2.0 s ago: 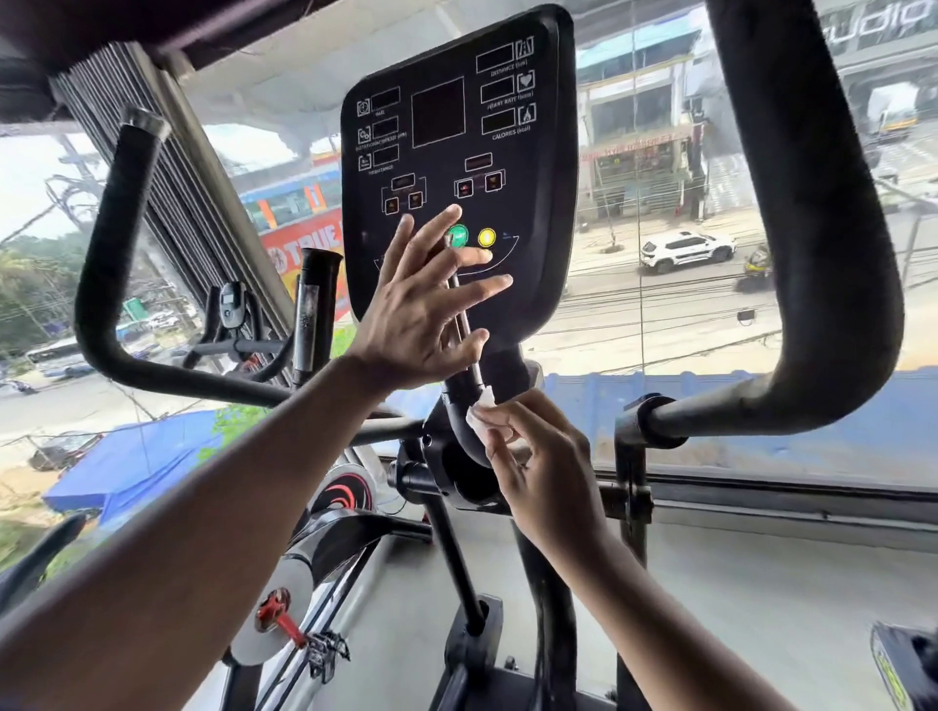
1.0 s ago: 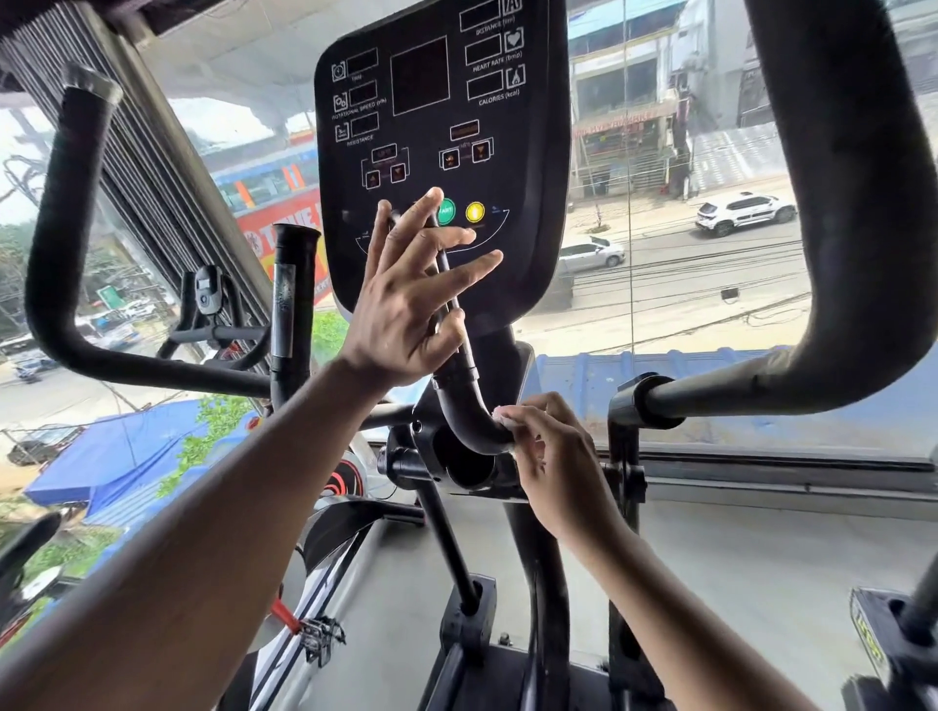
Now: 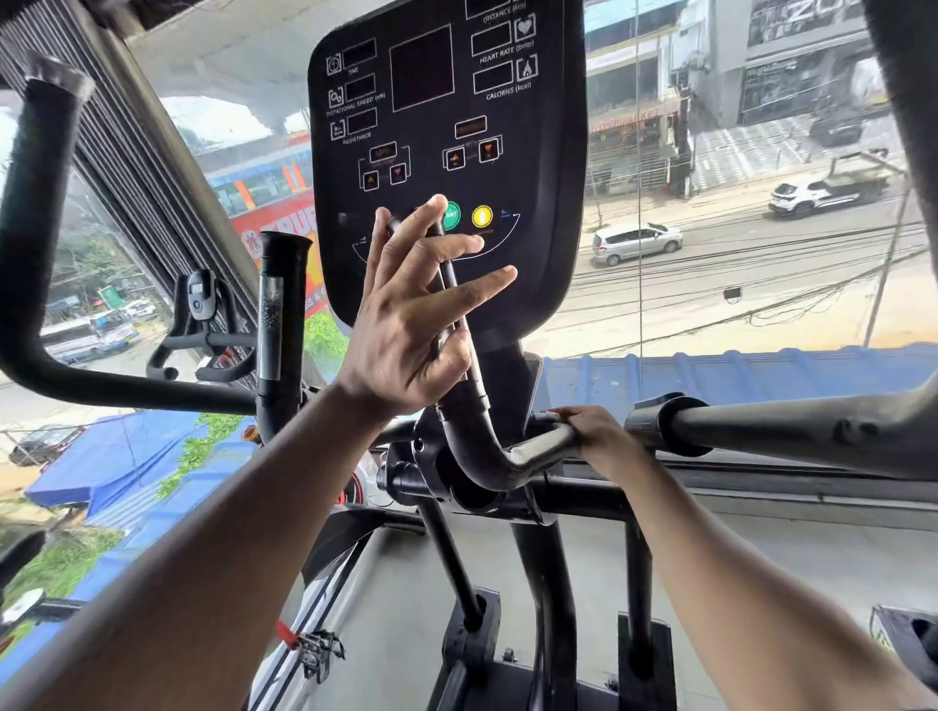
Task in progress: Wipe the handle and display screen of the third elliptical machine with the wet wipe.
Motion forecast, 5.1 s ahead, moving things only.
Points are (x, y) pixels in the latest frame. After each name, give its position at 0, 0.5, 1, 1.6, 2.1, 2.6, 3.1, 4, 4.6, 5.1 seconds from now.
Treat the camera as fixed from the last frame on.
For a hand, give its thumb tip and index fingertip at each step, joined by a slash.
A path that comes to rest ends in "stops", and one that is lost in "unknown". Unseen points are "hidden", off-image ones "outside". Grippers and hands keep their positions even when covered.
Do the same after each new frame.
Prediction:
white wet wipe: hidden (577, 433) (531, 465) (480, 448) (508, 422) (529, 446) (527, 441) (524, 433) (519, 449) (489, 440)
left hand: (470, 316)/(500, 273) (470, 317)/(499, 273) (475, 312)/(498, 270) (472, 312)/(500, 270) (467, 317)/(496, 273) (467, 321)/(494, 273) (466, 324)/(499, 276) (464, 320)/(484, 269) (336, 353)/(287, 281) (309, 355)/(286, 287)
right hand: (554, 432)/(538, 428) (578, 437)/(564, 427) (527, 467)/(528, 442) (483, 431)/(480, 415) (502, 405)/(492, 402) (546, 427)/(516, 449) (563, 422)/(547, 433) (534, 429)/(538, 438) (508, 438)/(505, 445) (495, 440)/(493, 433)

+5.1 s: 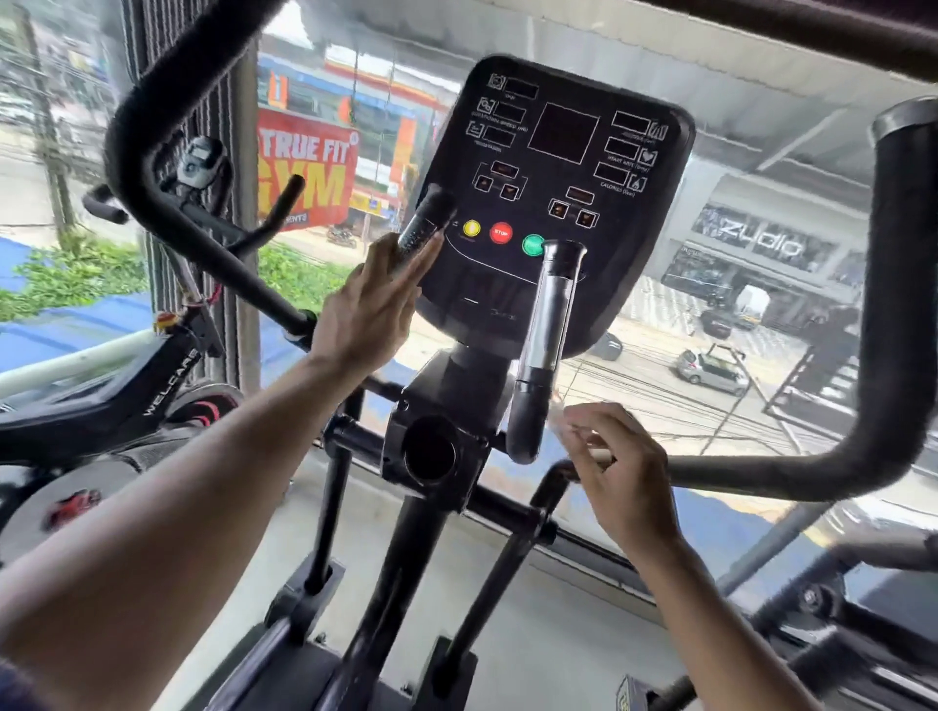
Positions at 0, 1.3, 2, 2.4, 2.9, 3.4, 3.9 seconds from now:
white wet wipe: (558, 419) (490, 514) hidden hidden hidden hidden hidden
left hand: (409, 295)/(432, 237) (410, 291)/(428, 243) (411, 287)/(429, 239) (471, 323)/(480, 267) (554, 402)/(566, 349) (560, 395)/(571, 336) (529, 378)/(561, 341)
right hand: (566, 421)/(561, 416) (499, 502)/(495, 501) (503, 460)/(509, 458) (507, 459)/(511, 457) (508, 464)/(515, 459) (509, 461)/(520, 456) (518, 463)/(508, 447)

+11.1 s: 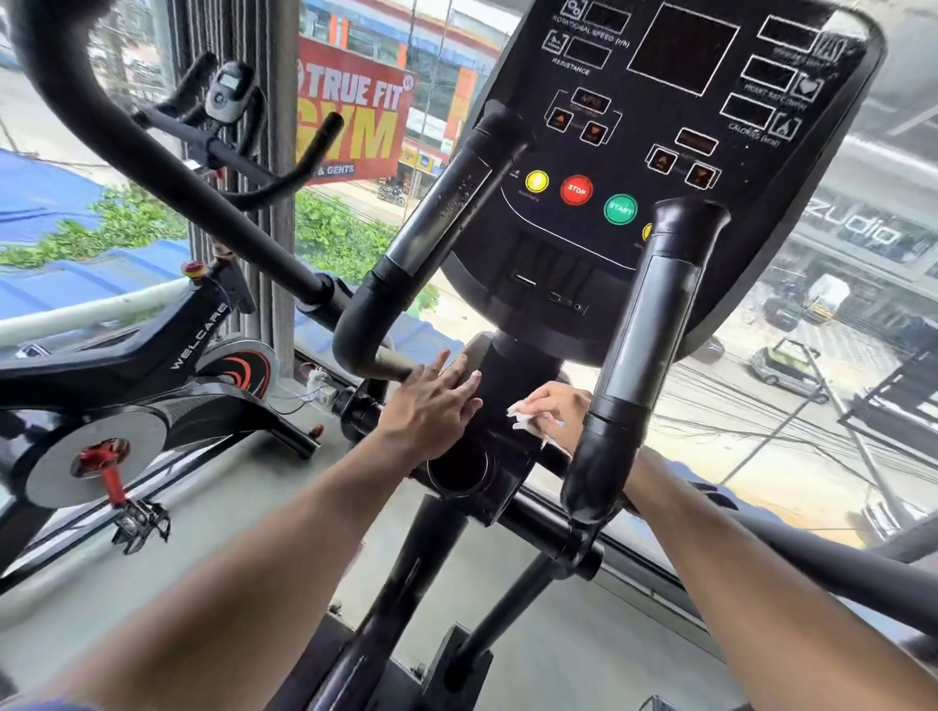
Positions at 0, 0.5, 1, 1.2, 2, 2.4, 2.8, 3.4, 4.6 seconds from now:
white wet wipe: hidden hidden (479, 376) (475, 358) (470, 344) (457, 368) (464, 401) (559, 399) (429, 403)

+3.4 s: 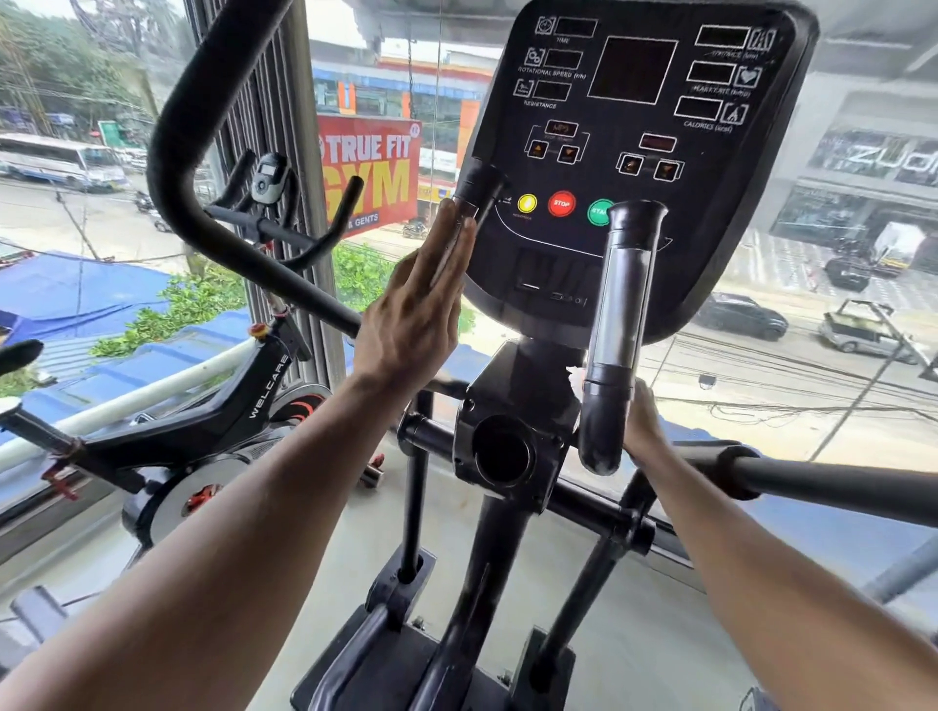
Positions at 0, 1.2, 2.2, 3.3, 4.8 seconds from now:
white wet wipe: (577, 383) (468, 405) (528, 468) (520, 481) (512, 432)
left hand: (450, 286)/(465, 215) (434, 313)/(441, 266) (493, 446)/(517, 417) (531, 387)/(541, 369) (526, 383)/(541, 370)
right hand: (602, 388)/(590, 398) (490, 419)/(476, 416) (539, 480)/(529, 468) (533, 479)/(535, 472) (517, 435)/(518, 434)

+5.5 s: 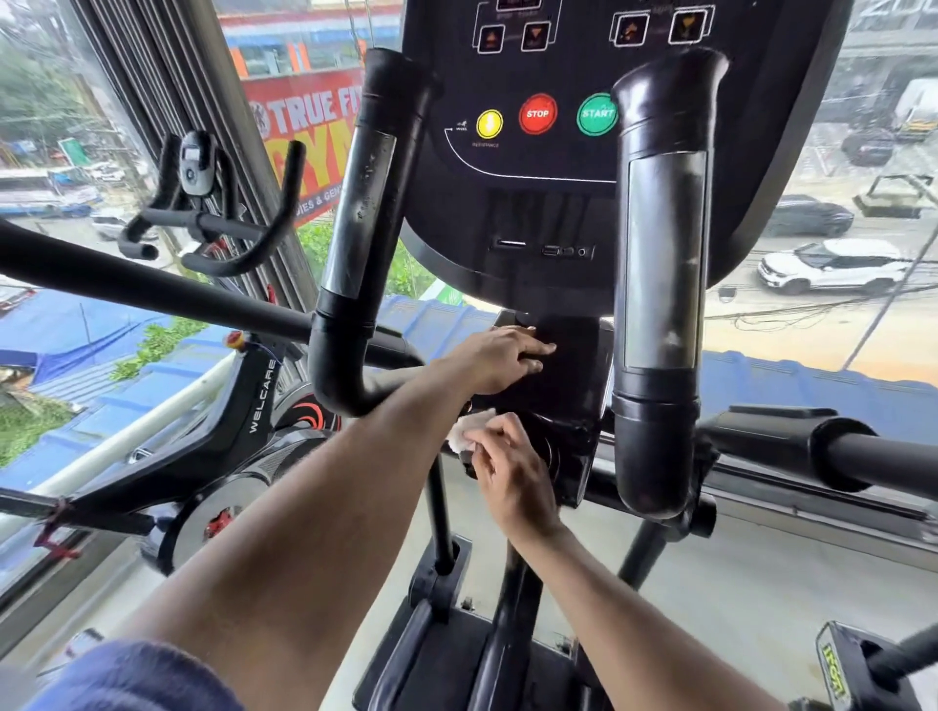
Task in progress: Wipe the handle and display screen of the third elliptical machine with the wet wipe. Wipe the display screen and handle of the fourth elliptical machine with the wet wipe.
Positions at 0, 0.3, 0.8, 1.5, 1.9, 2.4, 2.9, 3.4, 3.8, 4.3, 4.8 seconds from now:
white wet wipe: (467, 431) (456, 435) (465, 465) (494, 459) (514, 472) (537, 487) (562, 503) (585, 539) (585, 596) outside outside
left hand: (536, 365)/(549, 349) (533, 367)/(547, 350) (534, 366)/(550, 347) (542, 367)/(547, 333) (543, 368)/(546, 333) (541, 367)/(545, 333) (540, 368)/(546, 333) (544, 392)/(541, 347) (508, 599)/(496, 545) outside outside
right hand: (482, 443)/(469, 432) (469, 458)/(454, 448) (489, 478)/(480, 470) (502, 468)/(506, 452) (513, 443)/(503, 440) (503, 439)/(501, 432) (580, 511)/(566, 512) (604, 532)/(598, 543) (596, 583)/(594, 595) outside outside

